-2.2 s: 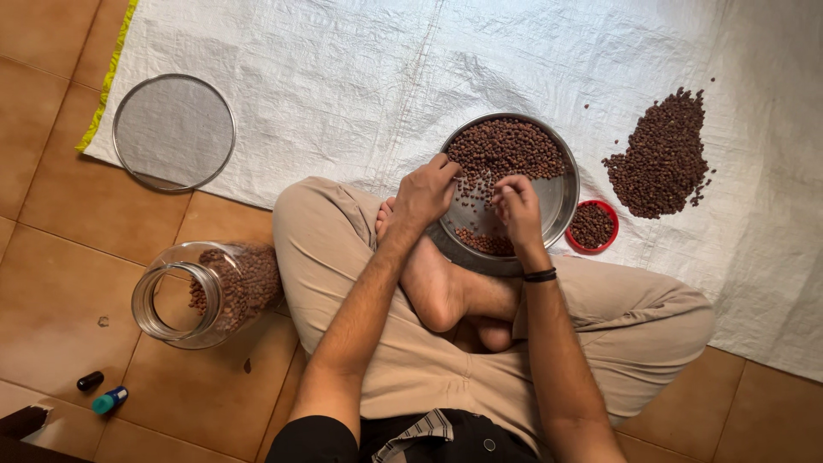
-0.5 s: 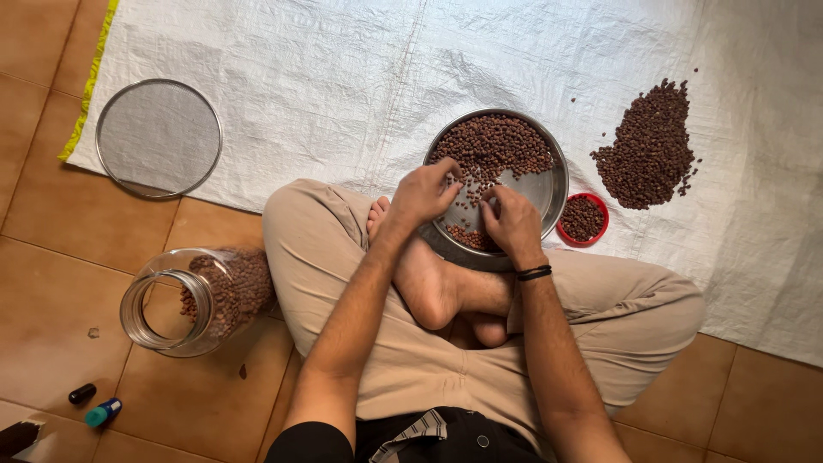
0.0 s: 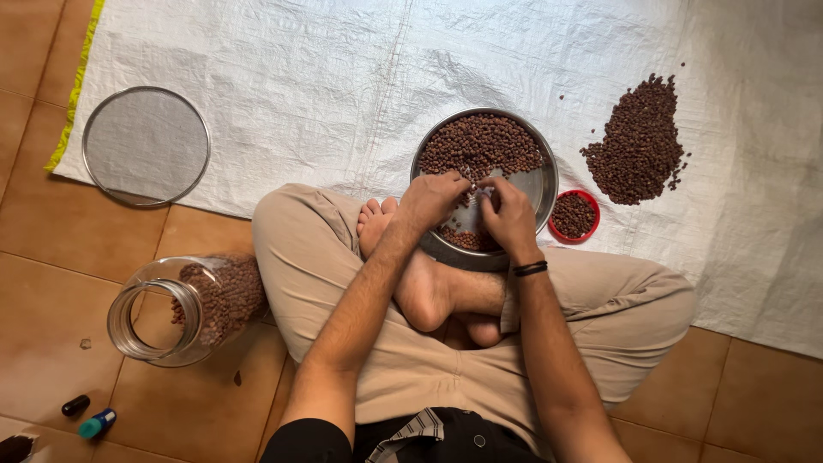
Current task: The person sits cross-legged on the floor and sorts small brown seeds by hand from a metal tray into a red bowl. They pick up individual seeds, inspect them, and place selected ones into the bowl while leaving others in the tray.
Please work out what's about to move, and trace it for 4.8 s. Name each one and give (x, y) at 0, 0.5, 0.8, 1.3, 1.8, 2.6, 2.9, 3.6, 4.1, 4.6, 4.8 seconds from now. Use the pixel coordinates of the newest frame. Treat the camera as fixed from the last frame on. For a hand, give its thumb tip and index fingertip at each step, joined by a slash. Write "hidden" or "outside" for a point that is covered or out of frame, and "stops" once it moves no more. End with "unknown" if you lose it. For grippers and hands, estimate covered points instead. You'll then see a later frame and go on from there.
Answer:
left hand: (453, 196)/(462, 190) (461, 179)/(453, 181) (460, 181)/(451, 181) (461, 201)/(463, 194) (459, 183)/(458, 183) (460, 182)/(463, 176) (462, 189)/(464, 179) (468, 187)/(463, 183) (451, 157)/(449, 175) (435, 167)/(447, 192) (478, 225)/(491, 251)
right hand: (485, 197)/(484, 187) (493, 195)/(491, 189) (478, 196)/(482, 192) (492, 201)/(488, 189) (498, 191)/(494, 178) (482, 187)/(487, 183) (522, 179)/(518, 174) (503, 186)/(504, 185) (478, 194)/(480, 190) (518, 188)/(513, 183) (490, 217)/(479, 211)

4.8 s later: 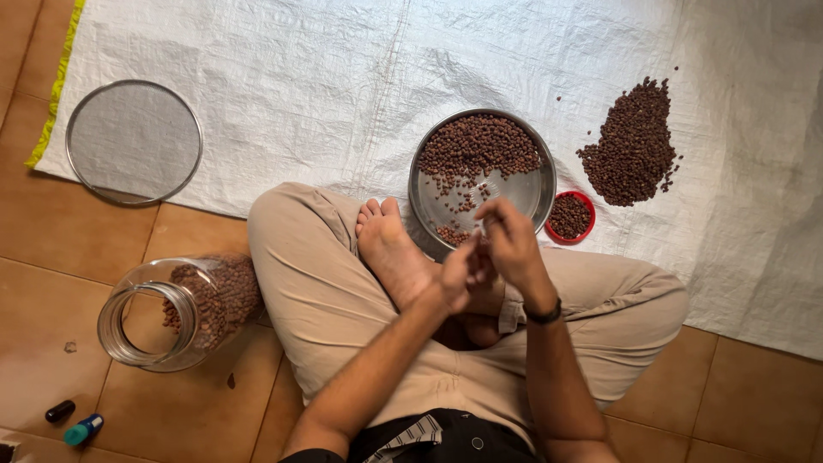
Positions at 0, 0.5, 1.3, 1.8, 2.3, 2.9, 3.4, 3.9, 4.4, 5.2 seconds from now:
small brown seeds: (464, 195) (464, 195) (464, 207) (453, 211) (444, 218) (444, 222) (444, 220) (461, 222) (449, 185) (452, 190)
left hand: (477, 227)/(490, 254) (465, 201)/(461, 212) (456, 204)/(460, 198) (389, 151)/(410, 156) (393, 152)/(416, 154) (401, 152)/(415, 156) (404, 151)/(417, 156) (428, 159)/(440, 165) (421, 165)/(418, 159) (433, 182)/(427, 177)
right hand: (491, 221)/(480, 215) (506, 206)/(505, 194) (493, 206)/(482, 188) (471, 212)/(457, 193) (456, 212)/(439, 198) (458, 215)/(437, 199) (454, 221)/(441, 203) (474, 218)/(462, 201) (468, 191)/(453, 168) (461, 195)/(459, 188)

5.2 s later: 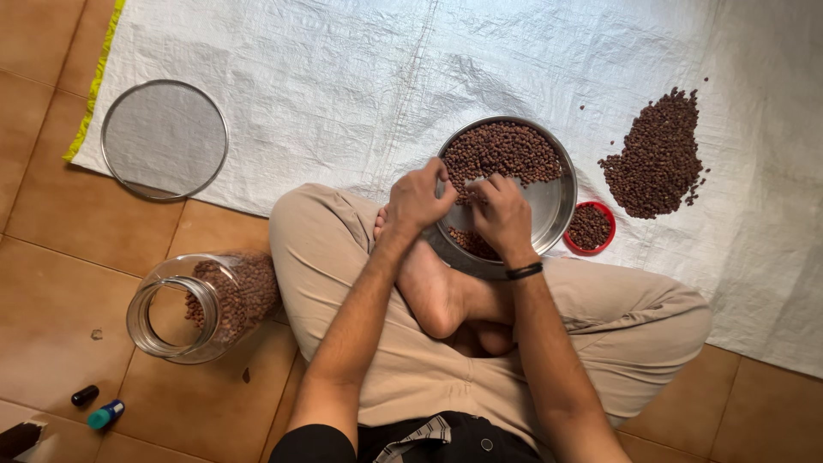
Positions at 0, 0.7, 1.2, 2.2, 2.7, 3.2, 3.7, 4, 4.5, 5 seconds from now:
left hand: (445, 184)/(440, 178) (454, 181)/(453, 174) (452, 186)/(451, 185) (450, 189)/(456, 186) (404, 161)/(410, 168) (452, 186)/(449, 180) (451, 185)/(449, 185) (429, 162)/(433, 167) (456, 188)/(452, 182) (447, 200)/(453, 196)
right hand: (474, 197)/(472, 190) (475, 196)/(473, 192) (486, 183)/(483, 183) (498, 186)/(494, 182) (484, 184)/(485, 179) (487, 188)/(490, 187) (491, 196)/(488, 187) (483, 200)/(483, 194) (487, 196)/(494, 194) (490, 198)/(487, 195)

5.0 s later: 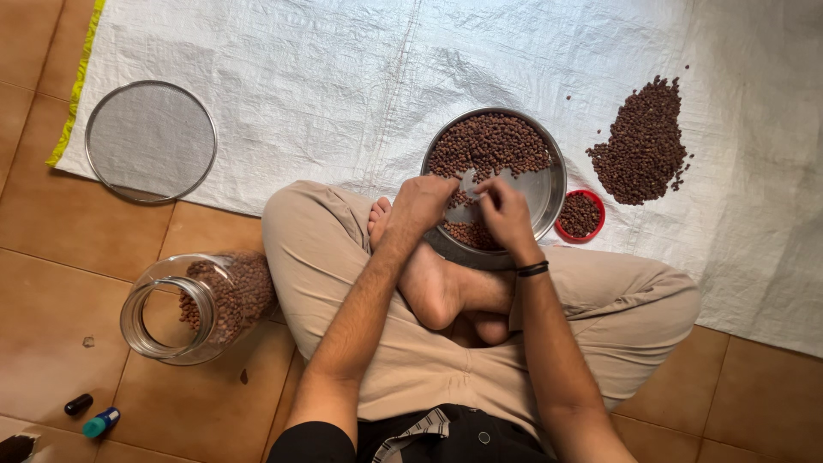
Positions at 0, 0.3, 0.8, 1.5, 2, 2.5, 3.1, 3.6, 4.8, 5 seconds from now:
left hand: (441, 196)/(447, 192) (450, 193)/(447, 192) (450, 199)/(456, 194) (450, 203)/(457, 200) (456, 186)/(452, 186) (458, 178)/(457, 179) (449, 205)/(458, 199) (454, 173)/(457, 175) (457, 209)/(464, 202) (457, 209)/(463, 206)
right hand: (484, 193)/(481, 190) (479, 207)/(479, 201) (475, 210)/(475, 204) (502, 203)/(498, 192) (481, 206)/(483, 200) (511, 198)/(505, 194) (499, 199)/(497, 191) (493, 198)/(495, 196) (487, 198)/(489, 192) (513, 187)/(511, 184)

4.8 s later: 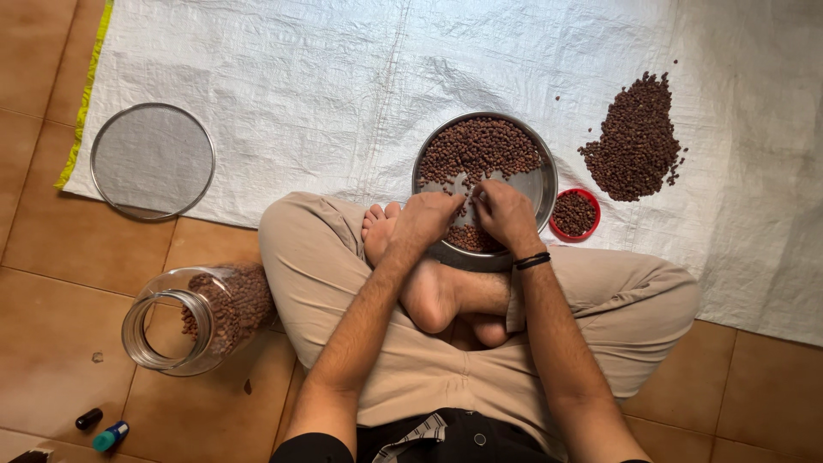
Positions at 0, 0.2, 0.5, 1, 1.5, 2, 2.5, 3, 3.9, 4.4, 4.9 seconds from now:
small brown seeds: (467, 202) (466, 203) (460, 202) (457, 201) (454, 200) (452, 200) (444, 207) (434, 217) (468, 181) (472, 190) (470, 196)
left hand: (449, 212)/(456, 204) (450, 211)/(455, 209) (442, 180)/(443, 182) (411, 156)/(429, 198) (434, 189)/(426, 176) (425, 202)/(425, 197) (385, 168)/(392, 182) (373, 169)/(384, 178) (448, 170)/(447, 171) (453, 182)/(450, 178) (451, 192)/(454, 190)
right hand: (478, 199)/(480, 193) (503, 186)/(501, 183) (496, 187)/(488, 187) (424, 199)/(417, 184) (488, 207)/(483, 187) (474, 204)/(464, 184) (462, 206)/(448, 183) (448, 210)/(428, 193) (496, 190)/(484, 169) (516, 191)/(509, 175) (482, 184)/(487, 180)

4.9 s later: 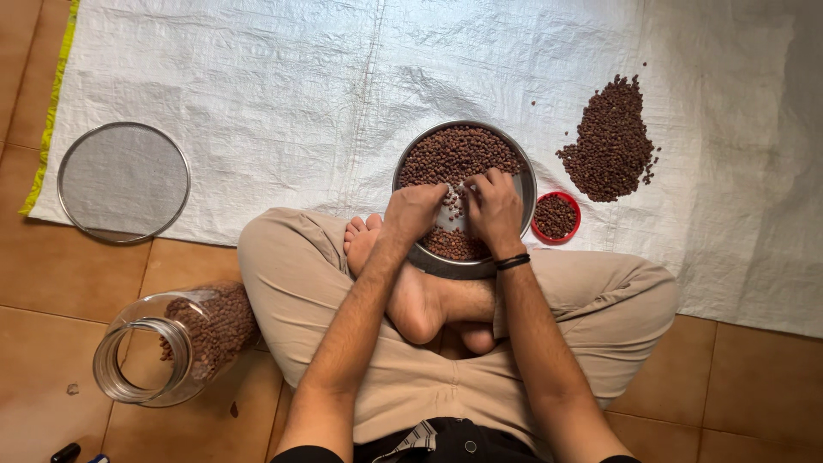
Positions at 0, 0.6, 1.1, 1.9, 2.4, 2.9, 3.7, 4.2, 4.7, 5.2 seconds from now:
left hand: (435, 197)/(439, 195) (441, 199)/(440, 198) (443, 181)/(437, 178) (448, 192)/(442, 186) (438, 195)/(442, 194) (444, 201)/(450, 196) (456, 205)/(449, 196) (440, 180)/(444, 193) (450, 201)/(447, 193) (449, 207)/(451, 203)
right hand: (466, 189)/(470, 184) (495, 181)/(490, 174) (471, 197)/(474, 194) (462, 194)/(467, 190) (493, 194)/(487, 189) (475, 200)/(473, 190) (465, 207)/(465, 199) (464, 205)/(462, 199) (478, 203)/(477, 201) (479, 201)/(480, 198)

